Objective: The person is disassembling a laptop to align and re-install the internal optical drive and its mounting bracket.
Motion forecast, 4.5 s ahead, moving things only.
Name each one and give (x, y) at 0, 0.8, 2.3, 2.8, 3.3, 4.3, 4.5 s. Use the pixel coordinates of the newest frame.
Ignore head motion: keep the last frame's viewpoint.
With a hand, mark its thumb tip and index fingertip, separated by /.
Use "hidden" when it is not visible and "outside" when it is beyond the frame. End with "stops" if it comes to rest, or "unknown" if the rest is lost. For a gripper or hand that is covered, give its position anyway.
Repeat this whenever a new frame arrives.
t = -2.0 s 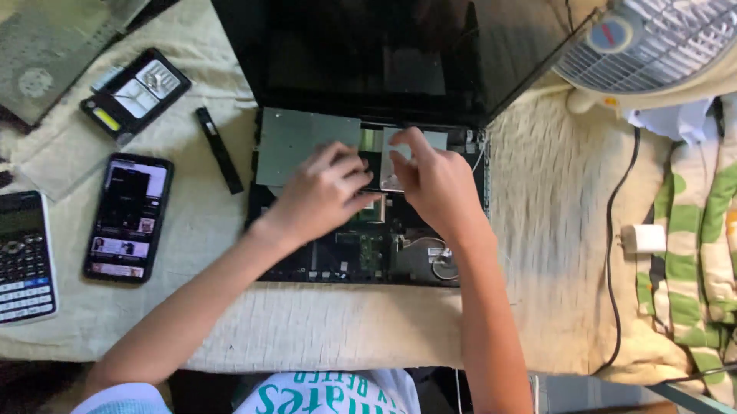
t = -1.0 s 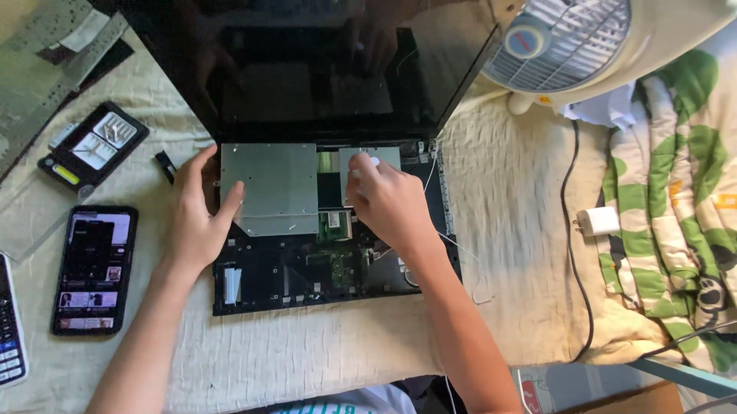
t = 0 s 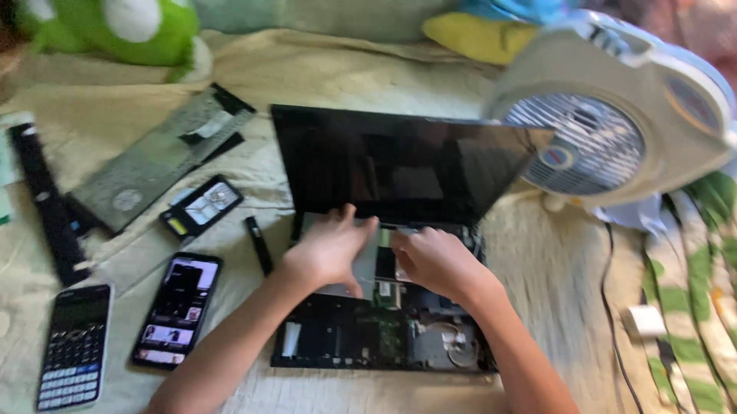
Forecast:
white precision screwdriver: hidden (405, 243) hidden hidden hidden (471, 190) (525, 189)
left hand: (357, 298)/(371, 224) (356, 289)/(360, 216) (365, 289)/(376, 222) (362, 296)/(359, 218) (368, 297)/(353, 218) (370, 267)/(360, 235) (360, 255)/(359, 233)
right hand: (404, 252)/(396, 246) (406, 255)/(398, 240) (398, 255)/(390, 246) (397, 259)/(390, 239) (404, 251)/(404, 235) (455, 189)/(451, 186) (510, 177)/(500, 180)

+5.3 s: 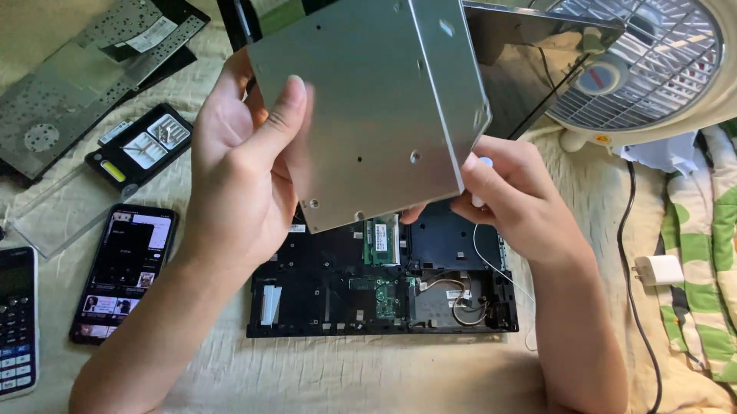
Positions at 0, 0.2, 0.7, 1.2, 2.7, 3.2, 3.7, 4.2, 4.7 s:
silver optical drive with sliding tray: (368, 103) (353, 94) (400, 93) (386, 95) (448, 166) (458, 188) (443, 201) (465, 187) (444, 142)
white precision screwdriver: (481, 178) (491, 182) (593, 184) (629, 176) (561, 115) (561, 113) (595, 98) (586, 114) (576, 132)
left hand: (299, 86)/(293, 47) (292, 88)/(266, 62) (169, 110)/(206, 89) (124, 28)/outside (346, 151)/(368, 177) (384, 195)/(388, 214) (316, 187)/(356, 191) (381, 201)/(392, 212) (345, 127)/(350, 146)
right hand: (457, 153)/(426, 197) (455, 175)/(419, 152) (537, 158)/(540, 135) (556, 171)/(579, 157) (507, 110)/(482, 83) (512, 114)/(486, 92) (549, 95)/(522, 73) (530, 109)/(502, 84) (529, 106)/(516, 78)

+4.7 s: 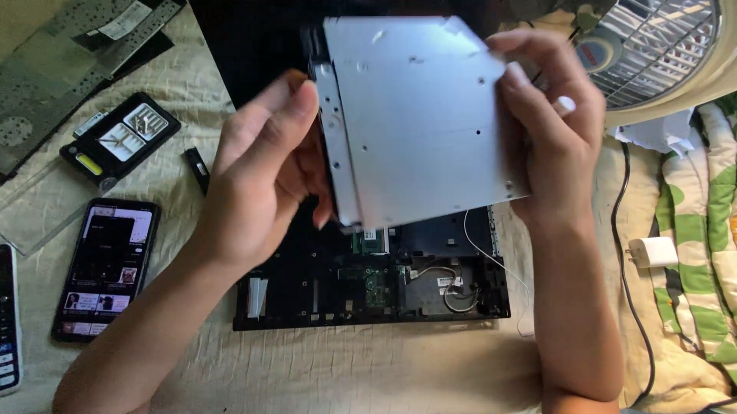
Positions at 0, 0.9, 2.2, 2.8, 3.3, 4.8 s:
silver optical drive with sliding tray: (420, 121) (380, 183) (386, 205) (369, 202) (379, 196) (386, 200)
white precision screwdriver: (561, 107) (483, 161) (404, 168) (386, 204) hidden hidden
left hand: (309, 105)/(320, 127) (300, 145)/(282, 138) (364, 180)/(368, 164) (356, 184)/(355, 161) (327, 242)/(343, 167) (327, 239)/(335, 178)
right hand: (510, 80)/(498, 50) (464, 181)/(476, 192) (401, 168)/(401, 169) (376, 212)/(387, 214) (354, 260)/(378, 264) (331, 308)/(350, 302)

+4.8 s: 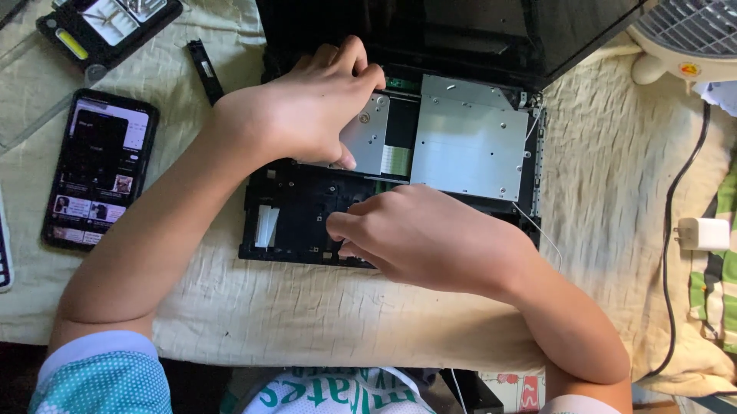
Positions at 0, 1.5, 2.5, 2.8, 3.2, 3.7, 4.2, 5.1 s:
silver optical drive with sliding tray: (420, 136) (455, 146) (455, 146) (455, 146) (434, 98) (426, 102) (425, 98) (429, 97)
white precision screwdriver: hidden (601, 94) (570, 110) (534, 97) (367, 140) (356, 145) (368, 135) (352, 139)
left hand: (345, 173)/(363, 101) (497, 83)/(477, 78) (458, 27)/(408, 74) (480, 117)/(442, 45) (351, 165)/(340, 150) (330, 157)/(300, 142) (348, 154)/(336, 169) (354, 185)/(329, 160)
right hand: (346, 251)/(368, 247) (685, 37)/(586, 68) (537, 82)/(532, 82) (474, 75)/(501, 91) (356, 158)/(349, 134) (348, 162)/(348, 146) (334, 150)/(354, 135) (329, 152)/(368, 154)

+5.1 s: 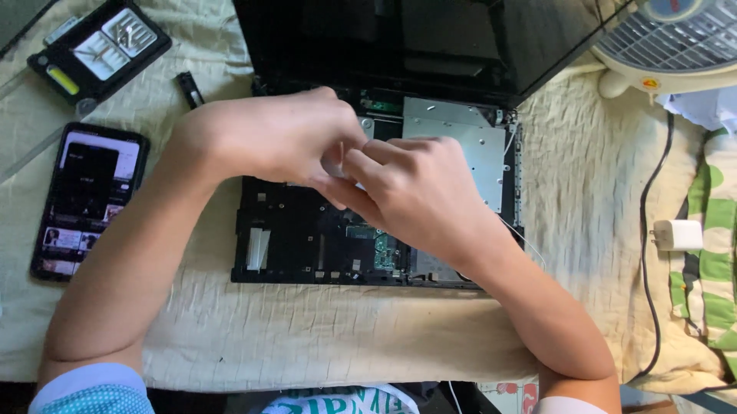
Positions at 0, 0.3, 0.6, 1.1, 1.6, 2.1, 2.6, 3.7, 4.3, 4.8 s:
silver optical drive with sliding tray: (417, 124) (428, 122) (427, 125) (418, 121) (416, 119) (410, 123) (404, 121) (418, 136) (417, 155) (426, 155)
white precision screwdriver: (346, 164) (358, 174) (355, 172) (349, 170) (345, 156) hidden hidden hidden (481, 119) (483, 125)
left hand: (349, 207)/(324, 185) (345, 180)/(314, 174) (347, 198)/(310, 174) (347, 182)/(311, 168) (339, 179)/(308, 169) (341, 193)/(310, 175) (332, 180)/(314, 189) (318, 173)/(307, 163) (339, 186)/(336, 188) (310, 175)/(317, 180)
right hand: (324, 178)/(362, 178) (343, 183)/(356, 165) (340, 165)/(358, 164) (364, 161)/(351, 161) (316, 164)/(361, 162) (335, 174)/(356, 172) (333, 181)/(362, 171) (356, 179)/(342, 180) (483, 103)/(492, 120) (511, 125)/(517, 140)

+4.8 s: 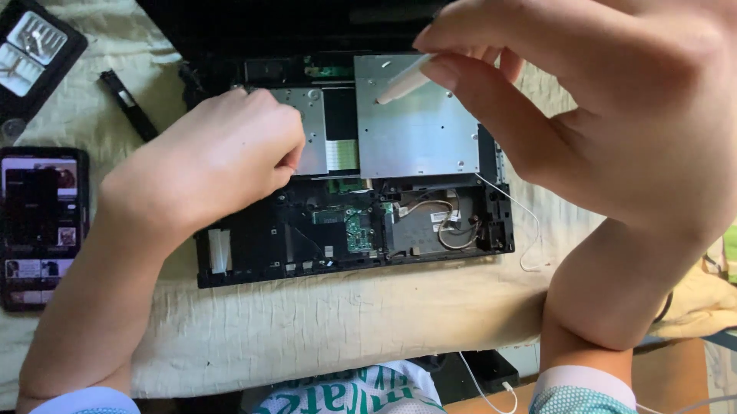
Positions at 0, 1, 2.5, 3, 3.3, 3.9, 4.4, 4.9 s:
white precision screwdriver: (412, 78) (494, 122) (499, 130) (487, 132) (491, 128) (501, 119) stops
left hand: (249, 167)/(249, 172) (260, 164)/(263, 184) (275, 175)/(287, 181) (391, 278)/(388, 302) (387, 280)/(383, 300) (372, 284)/(374, 299) stops
right hand: (446, 72)/(455, 90) (532, 107)/(523, 127) (550, 121)/(530, 147) (512, 121)/(518, 137) (505, 120)/(544, 142) (539, 110)/(517, 129) (541, 115)/(525, 136) (540, 106)/(517, 130)

